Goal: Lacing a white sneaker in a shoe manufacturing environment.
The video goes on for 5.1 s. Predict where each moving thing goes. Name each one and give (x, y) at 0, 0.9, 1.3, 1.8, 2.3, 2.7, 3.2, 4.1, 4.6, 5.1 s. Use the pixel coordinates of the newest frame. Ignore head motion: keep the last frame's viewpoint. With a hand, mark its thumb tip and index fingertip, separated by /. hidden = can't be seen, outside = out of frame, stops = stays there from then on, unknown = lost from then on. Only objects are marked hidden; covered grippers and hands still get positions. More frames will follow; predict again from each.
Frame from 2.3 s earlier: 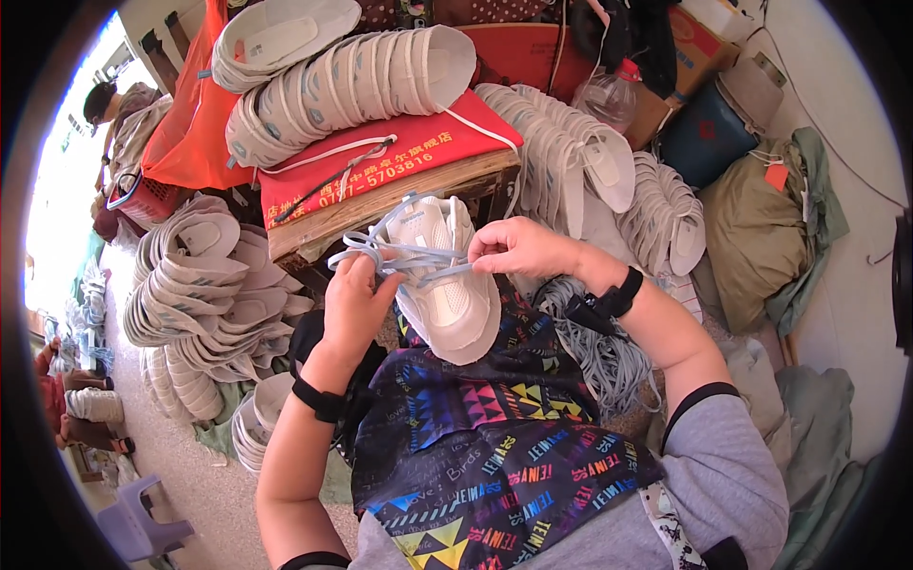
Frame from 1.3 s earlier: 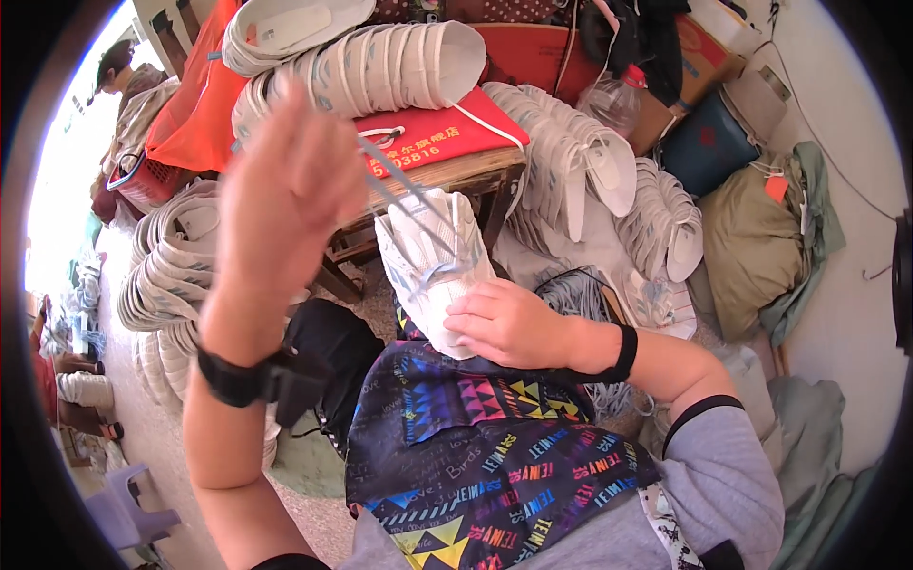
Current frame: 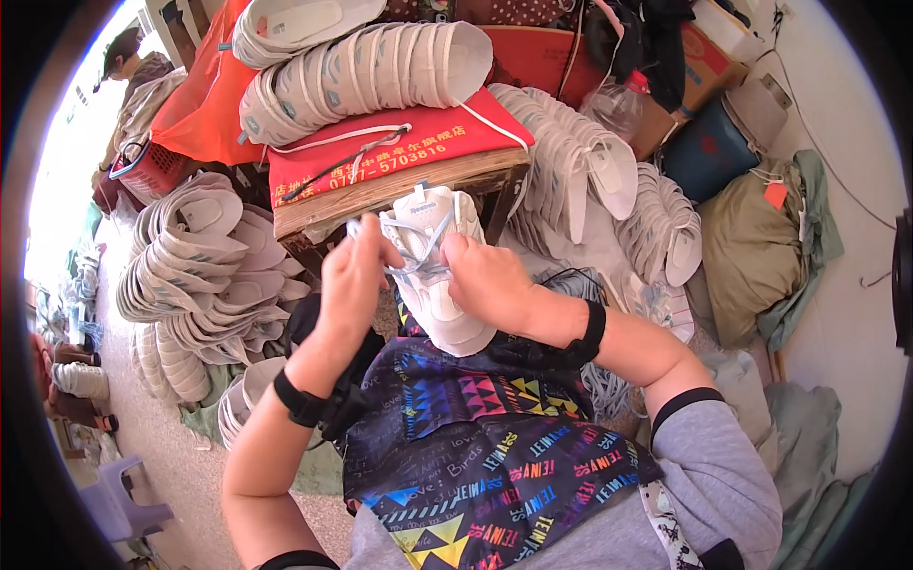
light blue shoelace: (419, 254) (420, 258) (412, 259) (420, 256) (413, 198) (440, 242) (444, 258) stops
left hand: (369, 218)/(393, 265) (412, 284)/(406, 277) (402, 281)/(398, 280) (343, 235)/(368, 266) (213, 14)/(202, 87) (190, 189)/(203, 170) (149, 360)/(148, 353) (401, 265)/(413, 286) (403, 263)/(407, 287) (398, 267)/(404, 243)
right hand: (460, 272)/(455, 255) (469, 277)/(469, 253) (452, 266)/(445, 247) (499, 237)/(502, 227) (453, 313)/(439, 290) (495, 129)/(474, 123) (721, 175)/(718, 168) (470, 242)/(473, 245) (470, 244)/(478, 242) (475, 244)/(463, 231)

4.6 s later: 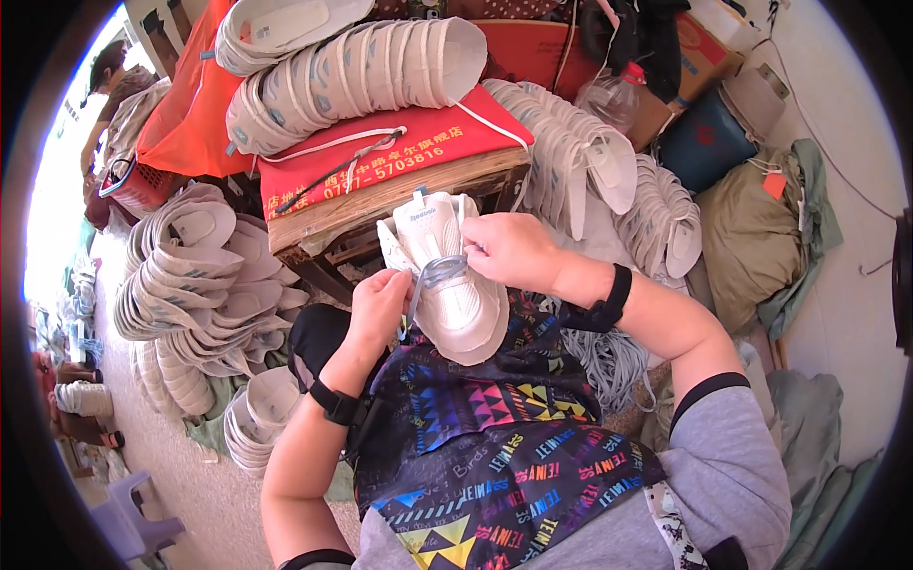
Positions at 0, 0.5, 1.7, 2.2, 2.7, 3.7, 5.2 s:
light blue shoelace: (439, 269) (443, 269) (466, 265) (443, 267) (510, 200) (443, 250) (443, 263)
left hand: (405, 272)/(410, 296) (400, 277)/(406, 253) (452, 225)/(462, 235) (286, 183)/(313, 185) (487, 222)/(500, 231) (277, 258)/(283, 263) (396, 262)/(409, 282)
right hand: (473, 250)/(481, 247) (478, 250)/(466, 237) (413, 189)/(416, 192) (446, 147)/(436, 171) unknown

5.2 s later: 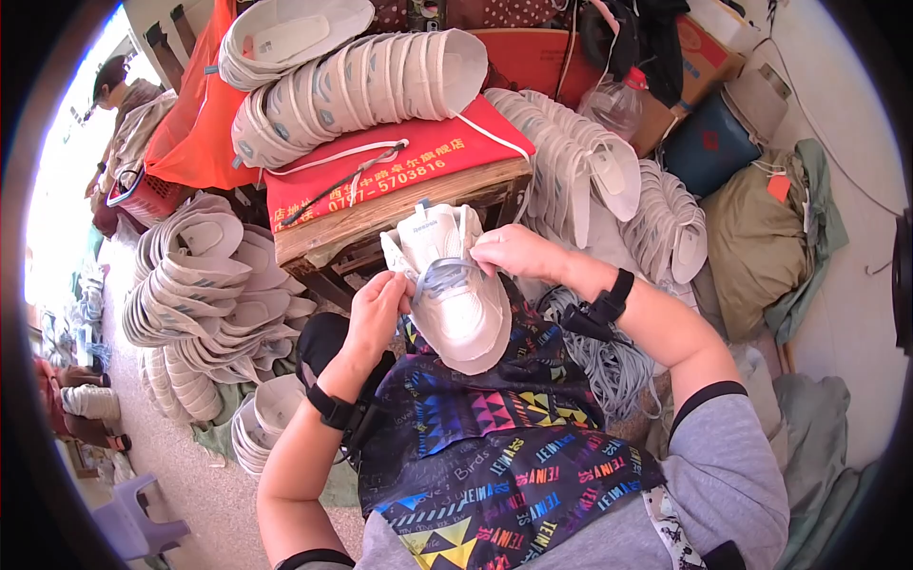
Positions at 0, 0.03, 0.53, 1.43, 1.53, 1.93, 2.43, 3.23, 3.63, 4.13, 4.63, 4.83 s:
light blue shoelace: (445, 274) (445, 274) (445, 275) (443, 274) (439, 275) (433, 278) (425, 281) (446, 267) (444, 278) (441, 278) (441, 272) (450, 268)
left hand: (399, 273)/(412, 292) (400, 273)/(412, 293) (413, 274)/(401, 284) (422, 265)/(413, 267) (421, 253)/(413, 263) (358, 225)/(374, 233) (371, 269)/(376, 258) (409, 265)/(405, 265) (424, 264)/(419, 261) (418, 264)/(410, 261) (418, 255)/(410, 250) (411, 257)/(404, 252)
right hand: (478, 254)/(489, 275) (478, 254)/(489, 275) (465, 253)/(456, 224) (455, 253)/(455, 243) (444, 250)/(444, 245) (449, 240)/(447, 233) (443, 242)/(439, 231) (390, 203)/(389, 193) (451, 253)/(453, 249) (454, 260)/(458, 249) (444, 255)/(453, 249) (479, 236)/(487, 229)

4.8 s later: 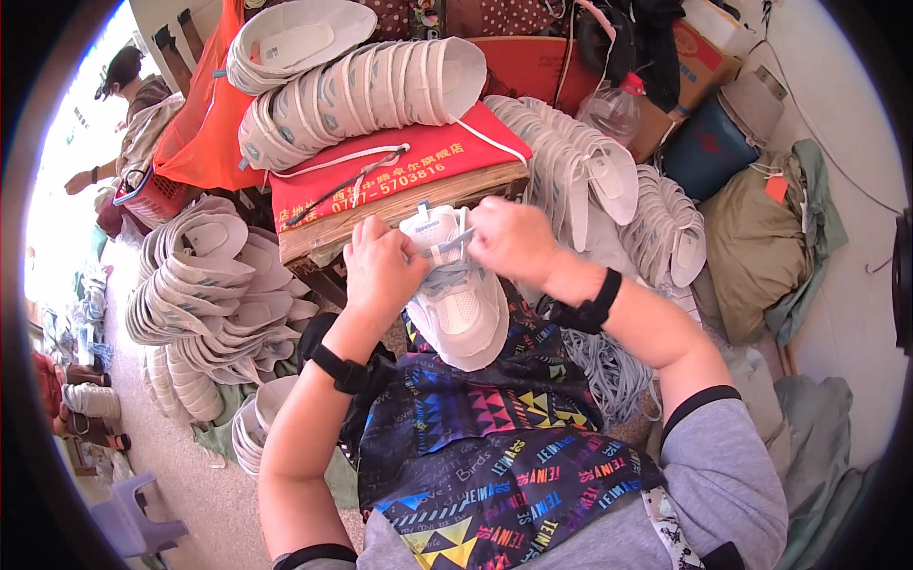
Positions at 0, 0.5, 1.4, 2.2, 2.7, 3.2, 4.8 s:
left hand: (411, 257)/(405, 253) (425, 261)/(417, 258) (407, 286)/(390, 260) (399, 256)/(401, 265) (412, 262)/(405, 252) (350, 263)/(344, 263) (426, 260)/(416, 250)
right hand: (478, 237)/(486, 230) (517, 228)/(526, 230) (463, 242)/(460, 225) (513, 192)/(521, 186) (467, 278)/(471, 260) (484, 264)/(486, 256) (454, 250)/(455, 237)

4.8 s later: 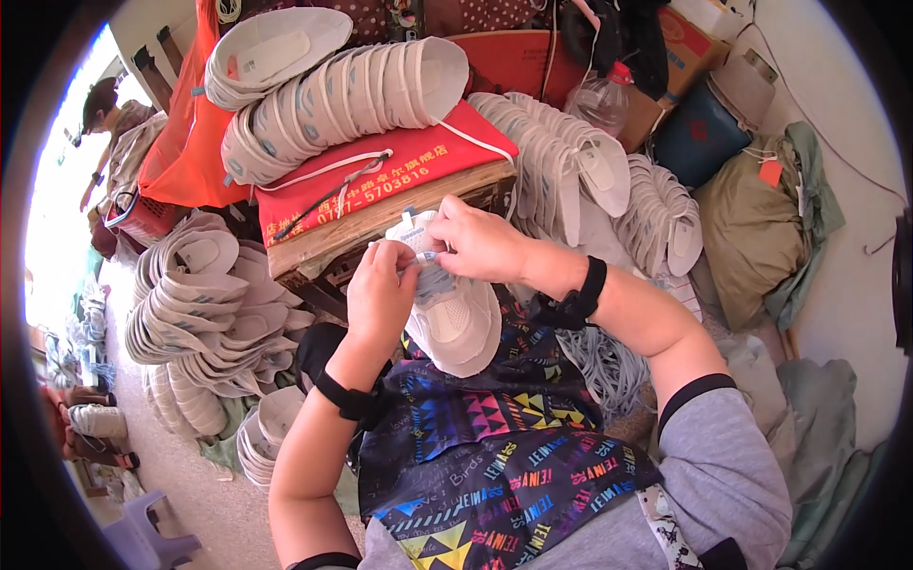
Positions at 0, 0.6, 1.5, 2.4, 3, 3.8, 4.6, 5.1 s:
left hand: (414, 267)/(404, 257) (408, 291)/(418, 269) (398, 289)/(391, 287) (406, 269)/(404, 247) (391, 284)/(378, 290) (356, 264)/(362, 267) (227, 348)/(231, 338) (263, 343)/(261, 332)
right hand: (442, 255)/(442, 241) (475, 233)/(474, 225) (442, 242)/(440, 244) (445, 264)/(445, 252) (435, 249)/(441, 247) (441, 264)/(441, 253) (572, 214)/(558, 206) (581, 256)/(581, 261)

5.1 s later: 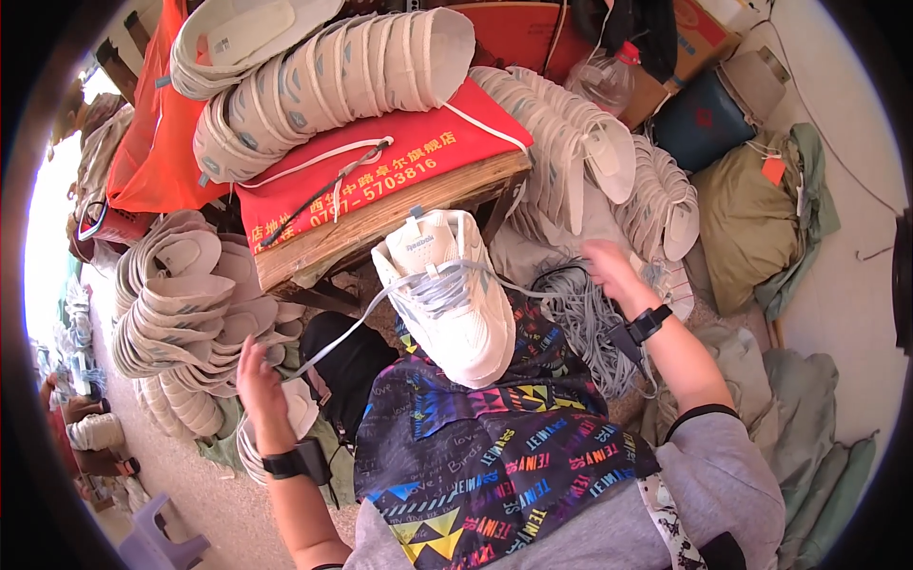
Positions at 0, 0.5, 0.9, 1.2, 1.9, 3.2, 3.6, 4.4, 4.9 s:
light blue shoelace: (439, 284) (436, 284) (438, 286) (439, 287) (441, 286) (435, 303) (432, 277) stops
left hand: (257, 349)/(253, 336) (359, 282)/(374, 277) (391, 293)/(403, 305) (395, 295)/(402, 309) (388, 286)/(388, 263) (368, 195)/(399, 196) (260, 278)/(267, 262) (345, 268)/(346, 256) (390, 282)/(391, 284)
right hand: (585, 246)/(586, 252) (481, 243)/(481, 258) (476, 254)/(482, 264) (480, 263)/(487, 276) (467, 252)/(455, 238) (402, 221)/(389, 211) (518, 154)/(508, 156) (472, 246)/(474, 251) (468, 242)/(474, 245)

